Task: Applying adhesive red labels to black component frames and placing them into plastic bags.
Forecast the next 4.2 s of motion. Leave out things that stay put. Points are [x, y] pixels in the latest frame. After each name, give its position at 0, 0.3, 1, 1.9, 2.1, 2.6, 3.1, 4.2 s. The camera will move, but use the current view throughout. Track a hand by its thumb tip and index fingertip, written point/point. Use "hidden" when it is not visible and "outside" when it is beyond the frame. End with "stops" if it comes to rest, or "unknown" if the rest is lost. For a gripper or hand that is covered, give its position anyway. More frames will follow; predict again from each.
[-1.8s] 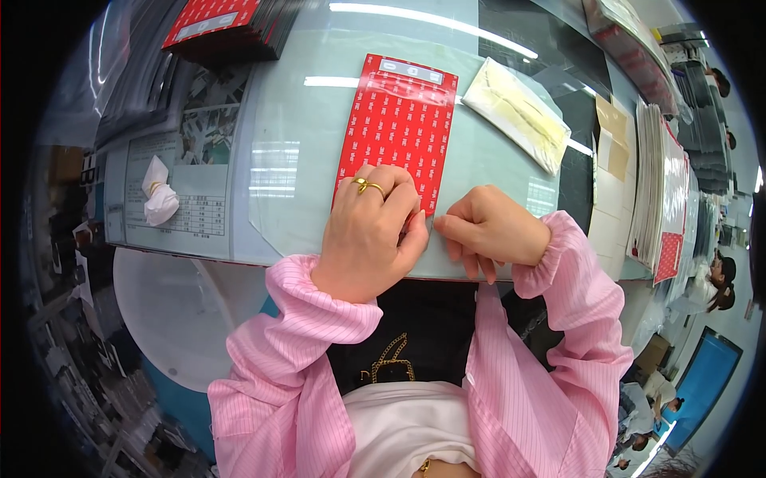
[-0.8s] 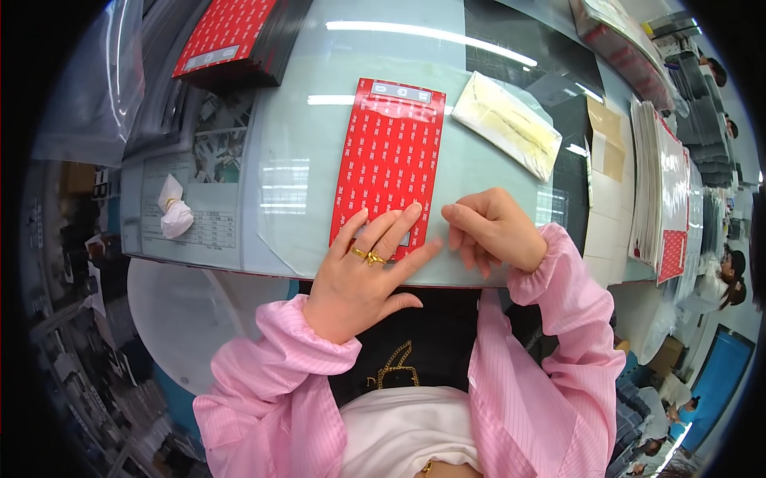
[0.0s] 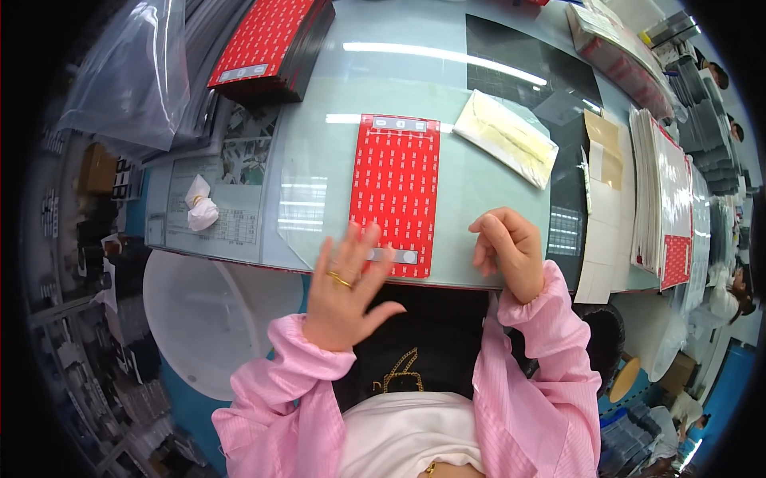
red adhesive-backed panel: [395, 195] [398, 215] [436, 318] [278, 13] [275, 13] [271, 24] stops
yellow and white flat packet: [506, 137] [506, 137] [506, 137] [506, 137] [508, 137] [558, 107] stops
clear plastic bag: [134, 78] [134, 78] [134, 78] [134, 78] [134, 78] [134, 78] [134, 78] [94, 53]
left hand: [400, 311]/[394, 251] [380, 283]/[389, 270] [409, 326]/[464, 303] [312, 37]/[264, 22] [308, 41]/[256, 11] [386, 200]/[393, 152] [485, 251]/[492, 239] unknown
right hand: [484, 218]/[471, 237] [455, 271]/[457, 289] [510, 278]/[504, 286] [492, 233]/[490, 240] [503, 191]/[512, 168] [492, 144]/[494, 113] [517, 275]/[549, 186] [556, 269]/[554, 235]

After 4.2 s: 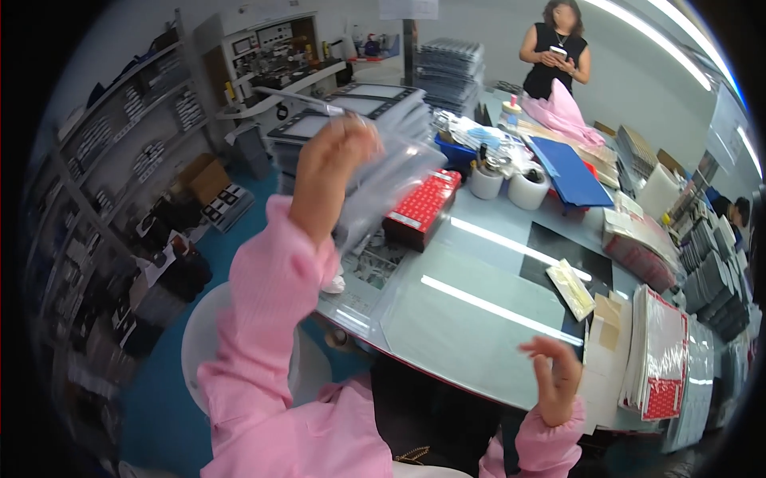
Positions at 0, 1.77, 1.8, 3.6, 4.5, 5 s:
black frame with clear window: hidden [499, 354] [497, 354] [519, 356] stops
tan backing sheet with film strips: [603, 358] [603, 358] [603, 358] [604, 373] [602, 362] [601, 340]
translucent film strip: hidden hidden hidden [617, 328] [632, 347] [582, 355]
left hand: [363, 135]/[368, 149] [344, 344]/[330, 314] [385, 360]/[367, 317] [609, 335]/[612, 329] [595, 303]/[594, 313] [515, 374]/[533, 314]
right hand: [536, 357]/[536, 339] [548, 374]/[572, 352] [543, 376]/[571, 355] [627, 330]/[631, 324] [634, 352]/[640, 351] [597, 352]/[600, 348]

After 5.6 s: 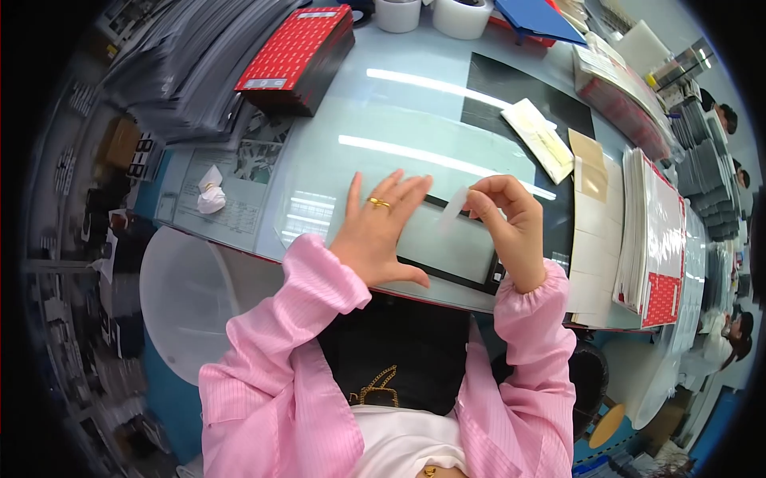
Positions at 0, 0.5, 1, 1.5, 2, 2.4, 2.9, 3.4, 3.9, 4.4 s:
translucent film strip: [452, 210] [392, 219] stops
white cloth-wrapped scraper: [211, 191] [211, 191] [211, 191] [211, 191] [211, 191] [211, 191] [211, 191] [213, 190] [293, 252] [371, 243]
left hand: [425, 280]/[425, 181] [372, 278]/[371, 248] [377, 277]/[377, 257] [379, 277]/[379, 256] [378, 279]/[379, 256] [378, 278]/[380, 254] [372, 275]/[378, 247] [230, 221]/[218, 192] [287, 275]/[295, 260] [366, 275]/[378, 262]
right hand: [471, 196]/[473, 192] [409, 201]/[411, 198] [409, 208]/[412, 207] [408, 209]/[412, 206] [410, 208]/[412, 205] stops

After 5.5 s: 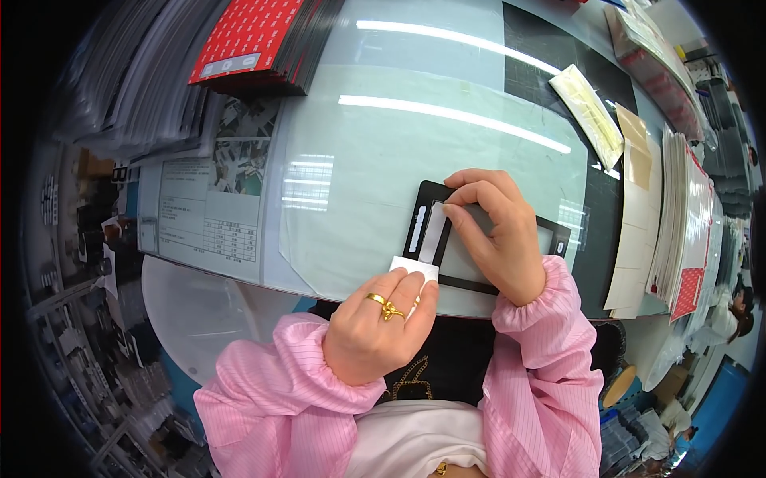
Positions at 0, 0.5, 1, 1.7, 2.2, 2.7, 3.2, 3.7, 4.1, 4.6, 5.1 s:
tan backing sheet with film strips: [633, 212] [633, 212] [633, 212] [633, 212] [633, 212] [633, 212] [633, 212] [633, 212] [618, 200] [615, 190] [615, 193]
white cloth-wrapped scraper: [414, 272] [412, 272] [415, 264] [414, 235] [427, 236] [439, 238] [419, 283] [241, 213] [230, 226] stops
left hand: [413, 300]/[428, 284] [412, 299]/[428, 284] [416, 289]/[431, 275] [411, 264]/[426, 254] [417, 217]/[434, 209] [415, 229]/[431, 224] [393, 292]/[409, 288] [271, 243]/[258, 198] [396, 272]/[405, 228] [586, 194]/[581, 161] [620, 142]/[611, 125]
right hand: [456, 210]/[460, 204] [456, 210]/[459, 203] [457, 210]/[460, 204] [455, 211]/[459, 205] [490, 203]/[495, 170] [521, 304]/[552, 220] [522, 299]/[561, 218] [621, 214]/[642, 190] [619, 142]/[626, 128] [640, 140]/[640, 127] [639, 138]/[637, 128]

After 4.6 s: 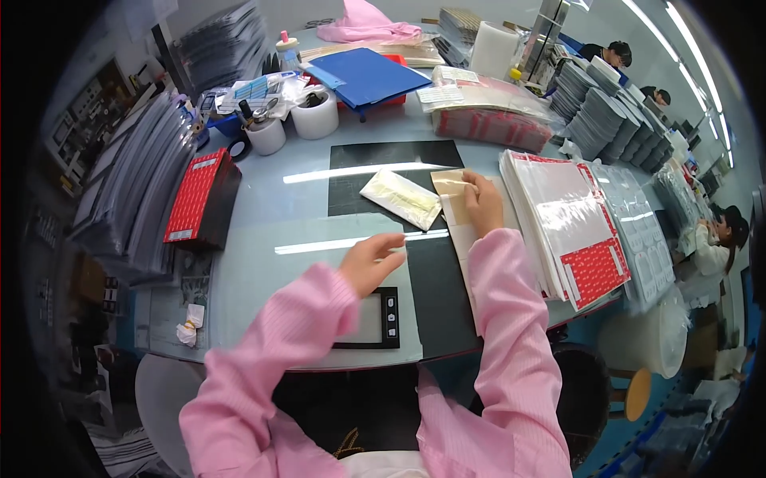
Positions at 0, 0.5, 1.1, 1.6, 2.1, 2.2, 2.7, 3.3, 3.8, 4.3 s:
black frame with clear window: [363, 319] [363, 319] [363, 319] [363, 319] [363, 319] [363, 319] [363, 319] [308, 309] [292, 310] [291, 310]
tan backing sheet with film strips: [463, 239] [467, 241] [469, 241] [485, 234] [474, 239] [473, 243] [459, 241] stops
translucent film strip: hidden hidden hidden [483, 184] [458, 188] [456, 192] [457, 198] [412, 236] [342, 313] [342, 312]
left hand: [400, 256]/[399, 235] [455, 200]/[449, 191] [455, 183]/[456, 190] [427, 174]/[419, 176] [439, 210]/[447, 182] [439, 214]/[448, 183] [388, 245]/[384, 186] [306, 344]/[300, 277] [344, 366]/[336, 342] [344, 358]/[338, 343]
right hand: [467, 186]/[466, 176] [467, 185]/[464, 179] [467, 188]/[468, 187] [489, 174]/[487, 172] [470, 187]/[468, 187] [471, 187]/[469, 188] [469, 181]/[466, 181] [424, 218]/[425, 214] [345, 292]/[346, 293] [346, 293]/[346, 293]

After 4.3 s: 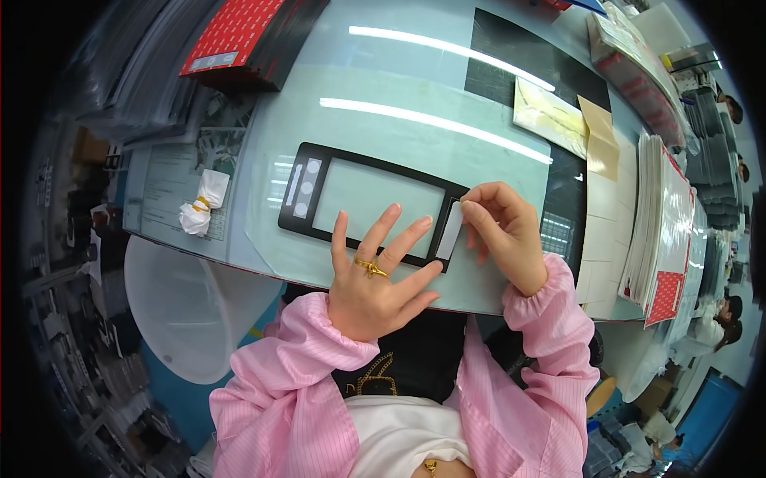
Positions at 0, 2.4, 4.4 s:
left hand: [432, 292]/[431, 272] [431, 293]/[428, 271] [367, 260]/[361, 215]
right hand: [466, 207]/[462, 205] [465, 207]/[464, 204] [479, 207]/[480, 201]

